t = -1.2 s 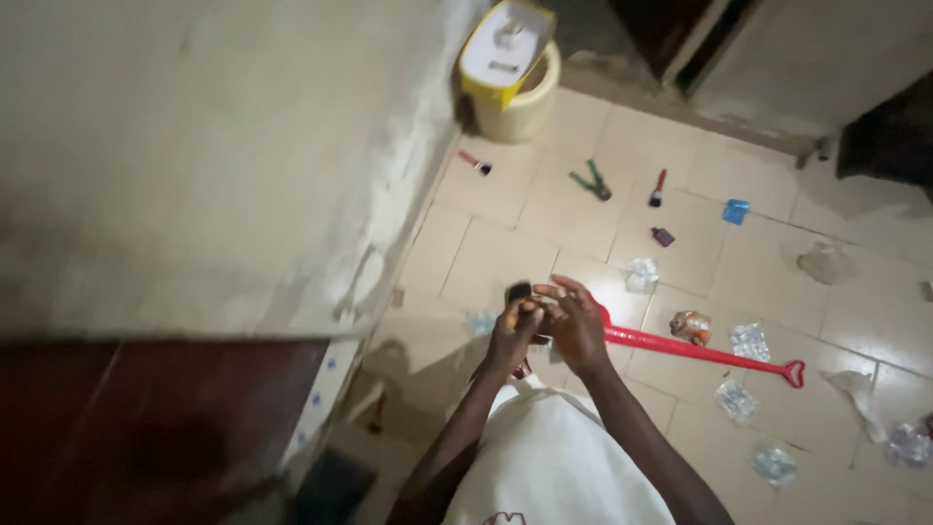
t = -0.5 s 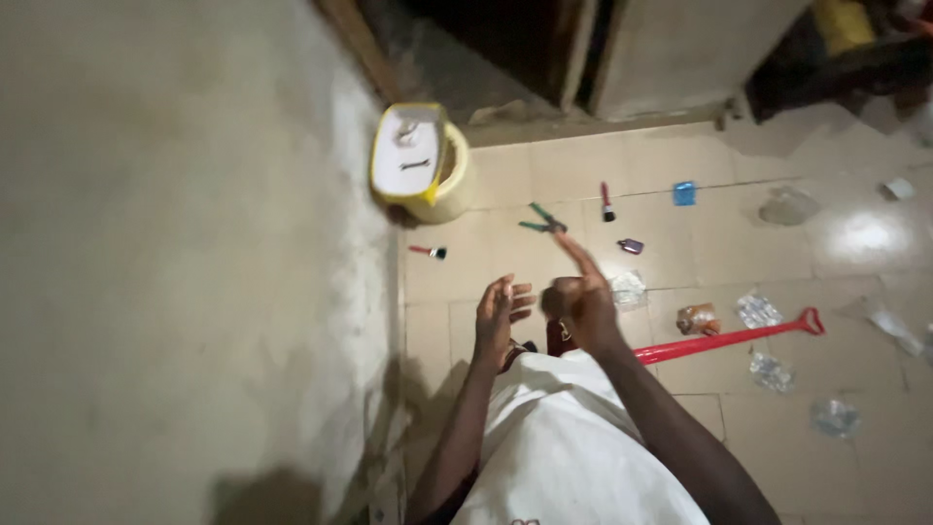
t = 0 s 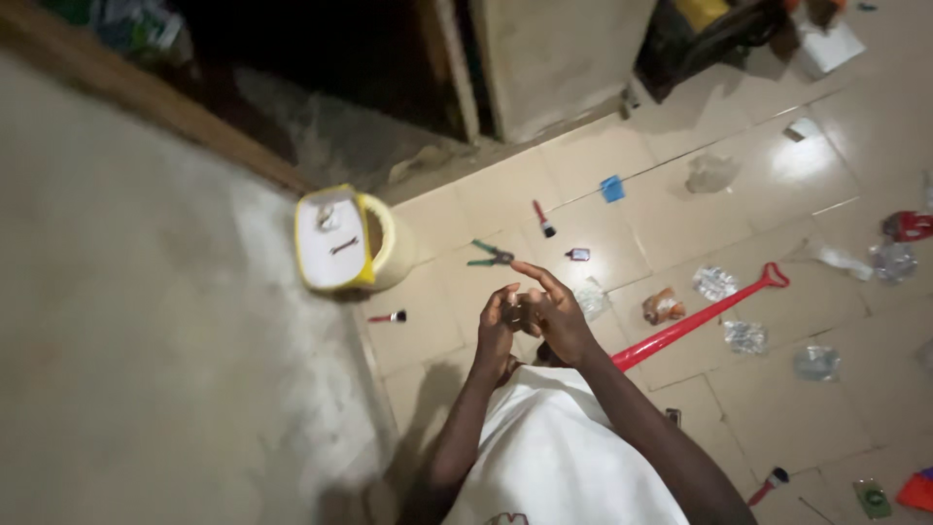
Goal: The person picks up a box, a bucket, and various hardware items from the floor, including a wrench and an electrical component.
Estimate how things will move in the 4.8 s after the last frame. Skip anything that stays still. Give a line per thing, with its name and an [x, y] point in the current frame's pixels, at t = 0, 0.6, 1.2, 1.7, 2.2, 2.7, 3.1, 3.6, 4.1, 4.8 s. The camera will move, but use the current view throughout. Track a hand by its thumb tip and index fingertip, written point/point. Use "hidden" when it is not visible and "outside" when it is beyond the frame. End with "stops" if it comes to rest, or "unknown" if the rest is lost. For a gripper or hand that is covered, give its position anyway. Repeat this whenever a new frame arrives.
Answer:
left hand: [511, 298]/[519, 291] [662, 224]/[661, 223] [810, 92]/[802, 103] [912, 41]/[913, 48] outside outside outside outside outside outside
right hand: [534, 297]/[518, 266] [711, 216]/[702, 213] [861, 106]/[847, 113] outside outside outside outside outside outside outside

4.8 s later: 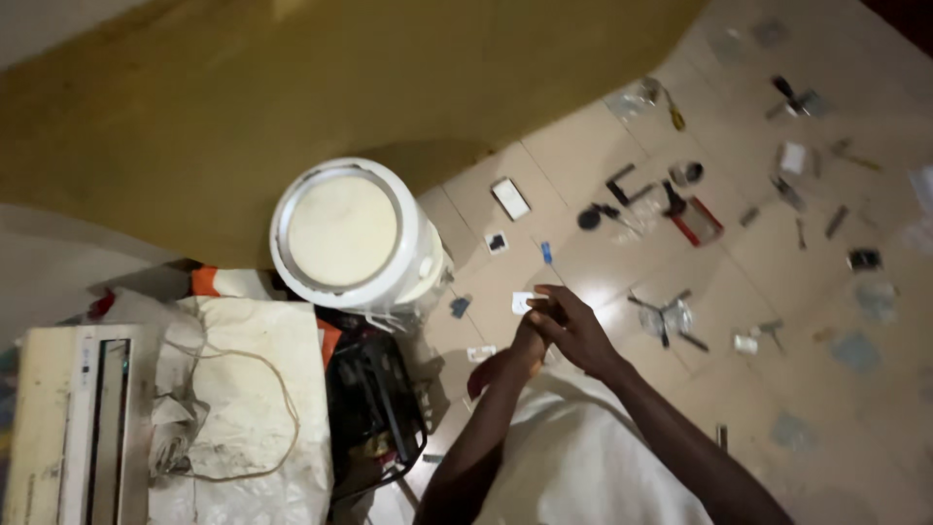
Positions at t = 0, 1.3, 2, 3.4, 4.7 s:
white square wall socket with red switches: [497, 242] [497, 242] [500, 241] [591, 126] [823, 195]
left hand: [545, 308]/[559, 307] [519, 214]/[509, 216] [488, 235]/[488, 240] [582, 122]/[582, 127] [836, 187]/[833, 168]
right hand: [534, 319]/[534, 293] [524, 218]/[526, 214] [503, 226]/[507, 228] [616, 103]/[602, 107] [851, 206]/[844, 198]

